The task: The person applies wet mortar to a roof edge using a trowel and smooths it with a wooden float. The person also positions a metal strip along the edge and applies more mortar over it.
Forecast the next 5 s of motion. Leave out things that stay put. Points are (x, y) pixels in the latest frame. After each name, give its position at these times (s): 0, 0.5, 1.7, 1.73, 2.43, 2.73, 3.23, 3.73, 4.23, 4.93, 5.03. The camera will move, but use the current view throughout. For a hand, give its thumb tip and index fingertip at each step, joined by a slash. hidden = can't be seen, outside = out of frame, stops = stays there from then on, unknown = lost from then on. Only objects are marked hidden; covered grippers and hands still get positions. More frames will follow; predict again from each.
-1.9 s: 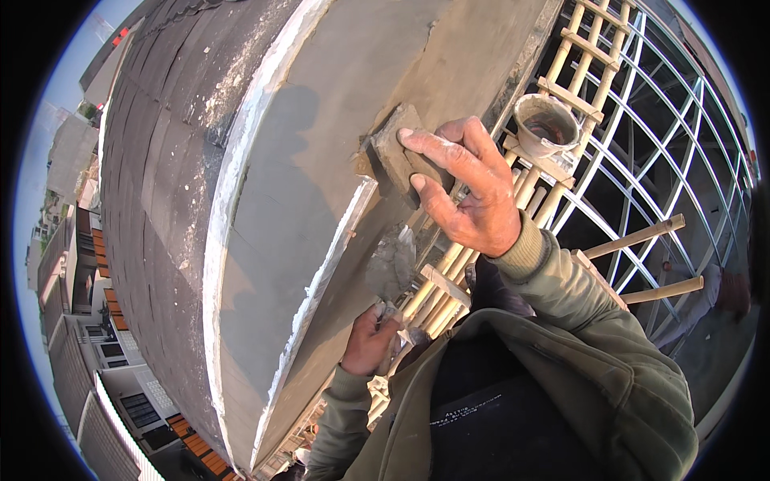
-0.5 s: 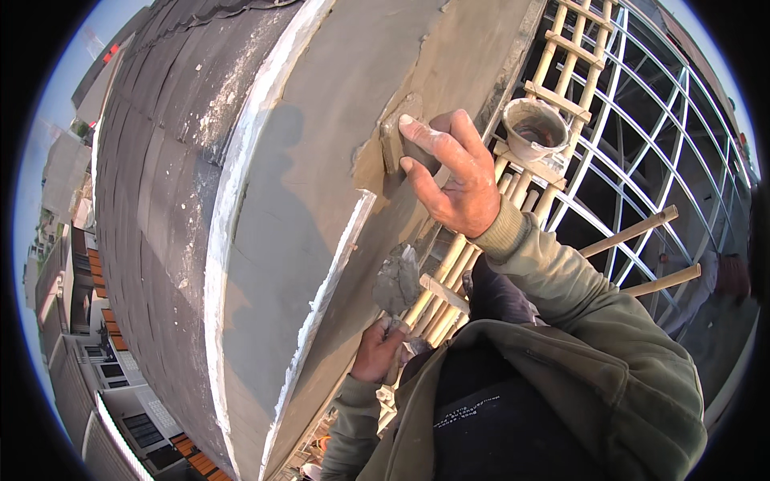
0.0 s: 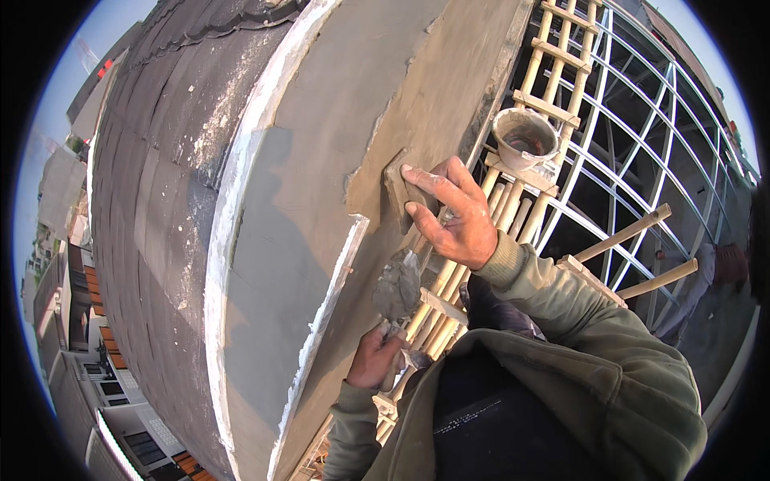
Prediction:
small wooden float: (402, 190) (431, 70) (432, 63) (427, 59) (392, 109) (384, 140) (348, 98) (415, 6) (458, 47) (417, 144) (410, 99)
metal mortar trowel: (397, 292) (393, 273) (397, 272) (397, 269) (396, 273) (399, 267) (404, 269) (397, 271) (390, 272) stops
left hand: (401, 331)/(403, 341) (384, 317)/(387, 322) (385, 314)/(385, 322) (385, 313)/(385, 321) (386, 315)/(387, 318) (385, 311)/(386, 313) (394, 311)/(389, 315) (387, 315)/(389, 319) (383, 314)/(387, 321) stops
right hand: (416, 198)/(407, 153) (442, 97)/(445, 52) (440, 40)/(430, 20) (440, 60)/(430, 36) (415, 114)/(395, 81) (398, 126)/(375, 93) (371, 99)/(350, 69) outside (468, 47)/(467, 15) (430, 154)/(431, 113) (424, 126)/(425, 79)

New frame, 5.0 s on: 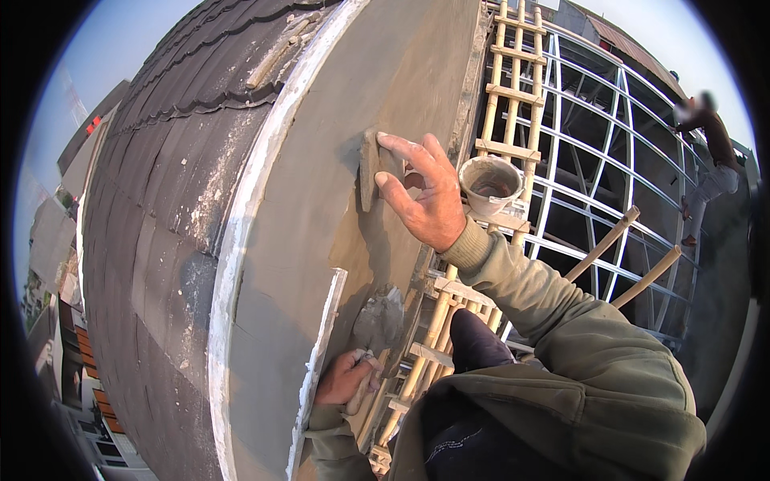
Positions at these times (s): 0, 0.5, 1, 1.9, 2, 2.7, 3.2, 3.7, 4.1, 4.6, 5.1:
small wooden float: (373, 170) (372, 225) (361, 223) (393, 153) (393, 175) (417, 276) (432, 249) (398, 149) (396, 187) (390, 151) (382, 239)
right hand: (387, 190)/(383, 151) (383, 242)/(369, 207) (381, 246)/(362, 215) (404, 164)/(400, 127) (404, 176)/(401, 140) (428, 287)/(421, 262) (445, 244)/(428, 232) (407, 146)/(397, 124) (403, 186)/(392, 158) (402, 152)/(394, 121) (395, 228)/(384, 196)

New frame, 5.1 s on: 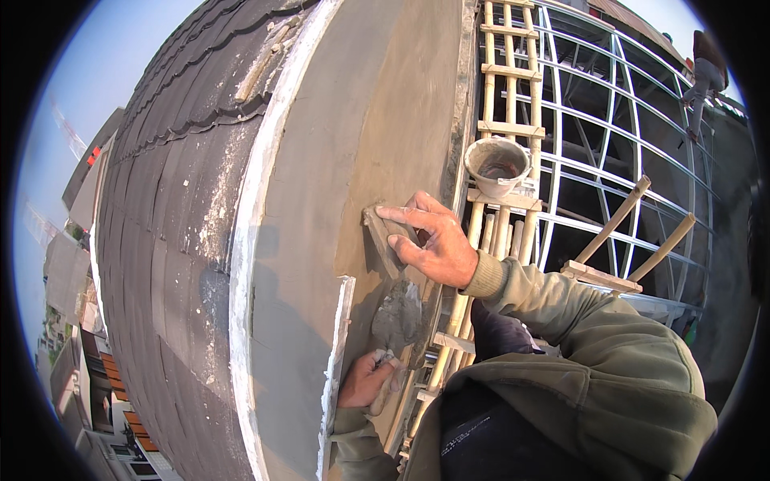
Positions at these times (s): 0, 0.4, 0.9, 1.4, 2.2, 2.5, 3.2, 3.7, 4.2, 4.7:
small wooden float: (387, 239) (403, 157) (413, 72) (400, 102) (408, 31) (385, 24) (375, 47) (363, 133) (338, 174) (320, 152)
right hand: (399, 227)/(385, 195) (410, 150)/(403, 131) (419, 65)/(411, 51) (409, 106)/(403, 86) (407, 21)/(406, 9) (392, 21)/(388, 9) (378, 37)/(375, 21) (369, 123)/(354, 104) (342, 163)/(333, 142) (336, 153)/(318, 134)

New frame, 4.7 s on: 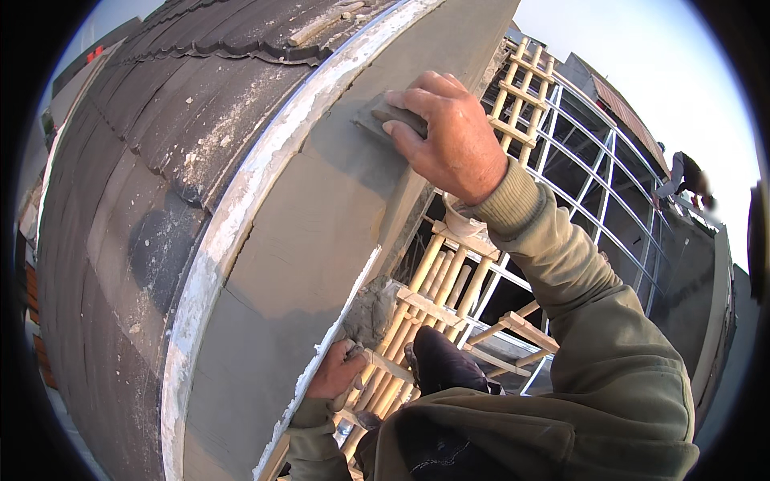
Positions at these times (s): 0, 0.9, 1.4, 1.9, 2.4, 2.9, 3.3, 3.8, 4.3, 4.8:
small wooden float: (387, 120) (464, 88) (429, 199) (432, 257) (462, 218) (484, 84) (476, 52) (431, 80) (465, 93) (430, 162)
metal mortar trowel: (368, 314) (363, 318) (363, 318) (389, 288) stops
left hand: (364, 356)/(357, 362) (357, 359)/(359, 367) (356, 359)/(359, 368) (383, 327)/(381, 333) (382, 323)/(375, 329) (384, 323)/(378, 328) (387, 321)/(380, 327) (381, 324)/(374, 330) stops
right hand: (402, 128)/(395, 104) (468, 91)/(471, 72) (436, 200)/(430, 175) (432, 274)/(436, 250) (479, 212)/(462, 197) (494, 77)/(491, 63) (478, 51)/(484, 46) (441, 68)/(438, 55) (473, 95)/(471, 76) (438, 165)/(438, 142)

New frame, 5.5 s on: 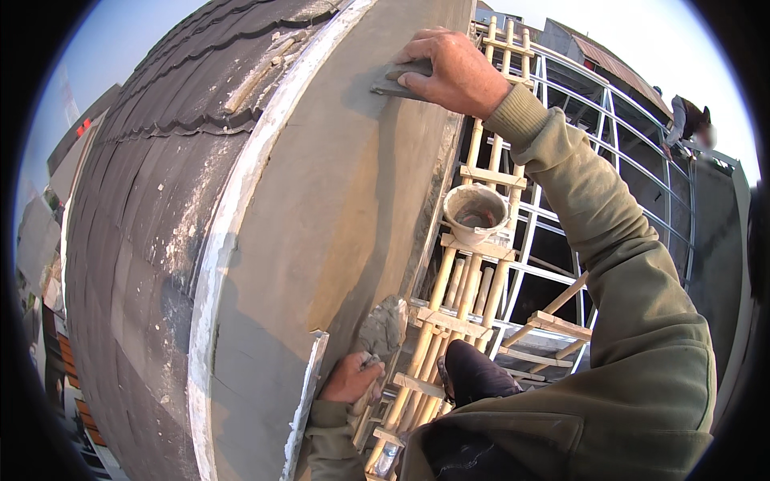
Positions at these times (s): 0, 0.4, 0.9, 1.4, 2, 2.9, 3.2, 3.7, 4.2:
small wooden float: (402, 82) (391, 98) (371, 61) (361, 114) (369, 72) (397, 137) (383, 173) (416, 268) outside
metal mortar trowel: (383, 329) (384, 330) (389, 324) (384, 329) (385, 327) (392, 324) (390, 329) (380, 328) (371, 343)
left hand: (381, 366)/(380, 374) (383, 366)/(382, 372) (387, 361)/(383, 368) (384, 365)/(381, 371) (387, 367)/(381, 374) (391, 367)/(384, 369) (389, 366)/(384, 371) (371, 364)/(373, 373) (362, 378)/(363, 380)
right hand: (408, 74)/(404, 60) (395, 87)/(390, 69) (375, 51)/(373, 36) (361, 103)/(360, 81) (378, 65)/(376, 55) (404, 146)/(406, 120) (385, 191)/(389, 158) (426, 244)/(416, 229) outside

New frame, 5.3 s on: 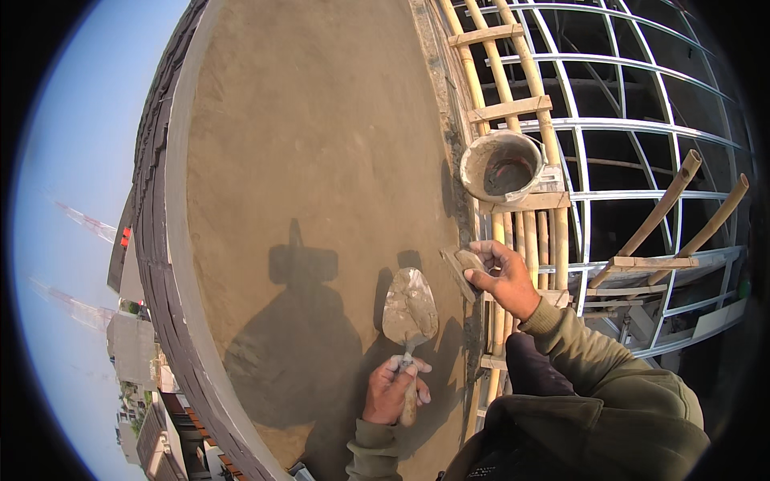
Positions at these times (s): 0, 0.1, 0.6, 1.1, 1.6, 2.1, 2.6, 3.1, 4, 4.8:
small wooden float: (462, 272) (467, 260) (433, 243) (307, 33) outside outside (254, 49) (287, 28) outside (273, 45)
metal mortar trowel: (409, 311) (402, 291) (400, 287) (387, 339) (395, 339) (402, 335) (392, 347) (397, 340) stops
left hand: (409, 370)/(421, 373) (408, 352)/(418, 353) (414, 348)/(417, 349) (396, 392)/(395, 388) (400, 396)/(394, 391) (401, 394)/(397, 387) (401, 396)/(398, 393) (404, 393)/(399, 392) (398, 394)/(402, 386) (405, 390)/(403, 390)
right hand: (467, 270)/(467, 249) (473, 272)/(475, 242) (455, 261)/(445, 233) (320, 5)/(297, 15) outside outside (250, 39)/(257, 28) (273, 22)/(276, 1) (195, 7)/outside (255, 24)/(259, 18)

